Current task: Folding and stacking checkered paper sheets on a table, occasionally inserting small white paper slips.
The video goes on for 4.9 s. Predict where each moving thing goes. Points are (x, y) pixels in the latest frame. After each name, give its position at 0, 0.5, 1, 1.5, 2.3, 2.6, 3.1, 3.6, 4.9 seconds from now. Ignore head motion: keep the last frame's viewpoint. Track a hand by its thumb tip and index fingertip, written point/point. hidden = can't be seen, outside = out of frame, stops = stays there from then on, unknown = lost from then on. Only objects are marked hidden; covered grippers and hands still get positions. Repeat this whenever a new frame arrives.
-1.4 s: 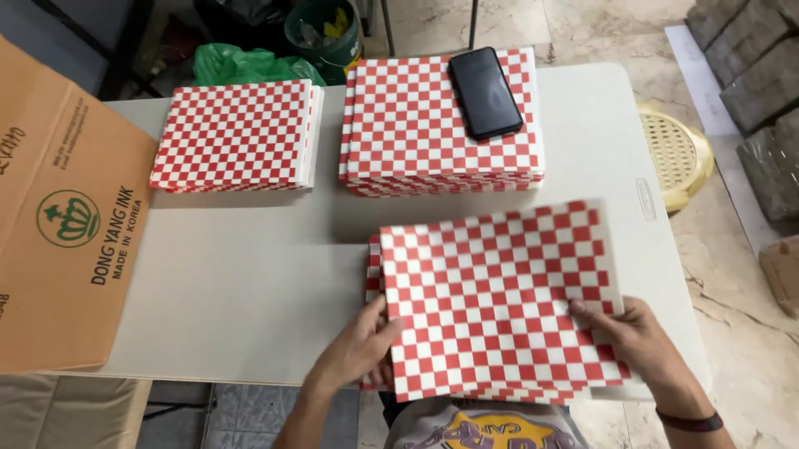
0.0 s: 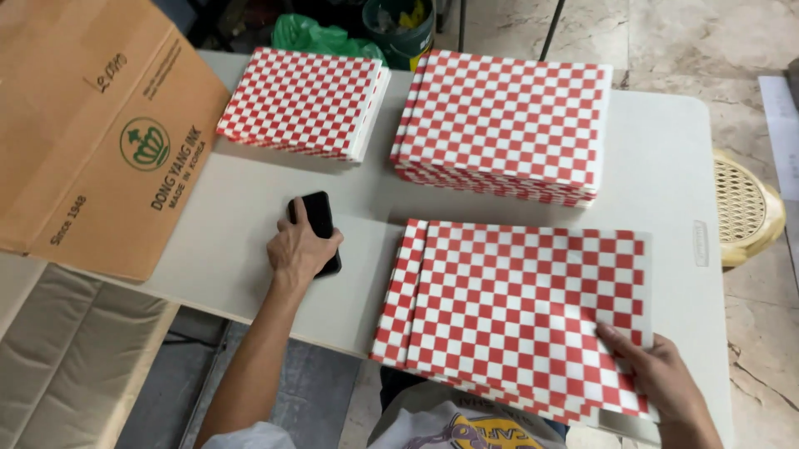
red and white checkered paper sheets: (529, 314) (542, 304) (508, 145) (499, 102) (496, 99) (498, 103) (497, 103) (497, 107) (498, 112)
left hand: (338, 231)/(296, 199) (377, 263)/(352, 232) (401, 148)/(405, 135) (420, 96)/(421, 94) (421, 99)/(417, 99) stops
right hand: (597, 331)/(592, 344) (611, 330)/(608, 337) (582, 179)/(602, 195) (556, 106)/(564, 111) (527, 169)/(540, 147) (523, 179)/(528, 155) (521, 177)/(530, 157) (602, 100)/(602, 106) (590, 92)/(595, 90)

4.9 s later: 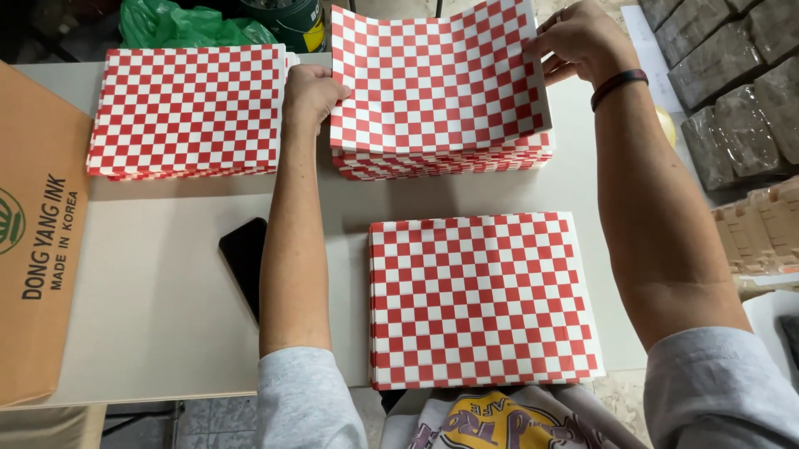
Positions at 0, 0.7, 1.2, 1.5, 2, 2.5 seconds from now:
left hand: (348, 83)/(339, 83) (350, 88)/(343, 84) (347, 90)/(345, 88) (351, 93)/(339, 86) (503, 160)/(509, 105) (524, 151)/(539, 127)
right hand: (527, 50)/(531, 47) (526, 72)/(534, 65) (528, 69)/(531, 70) (541, 62)/(538, 67) (541, 61)/(535, 60) (535, 65)/(533, 63)

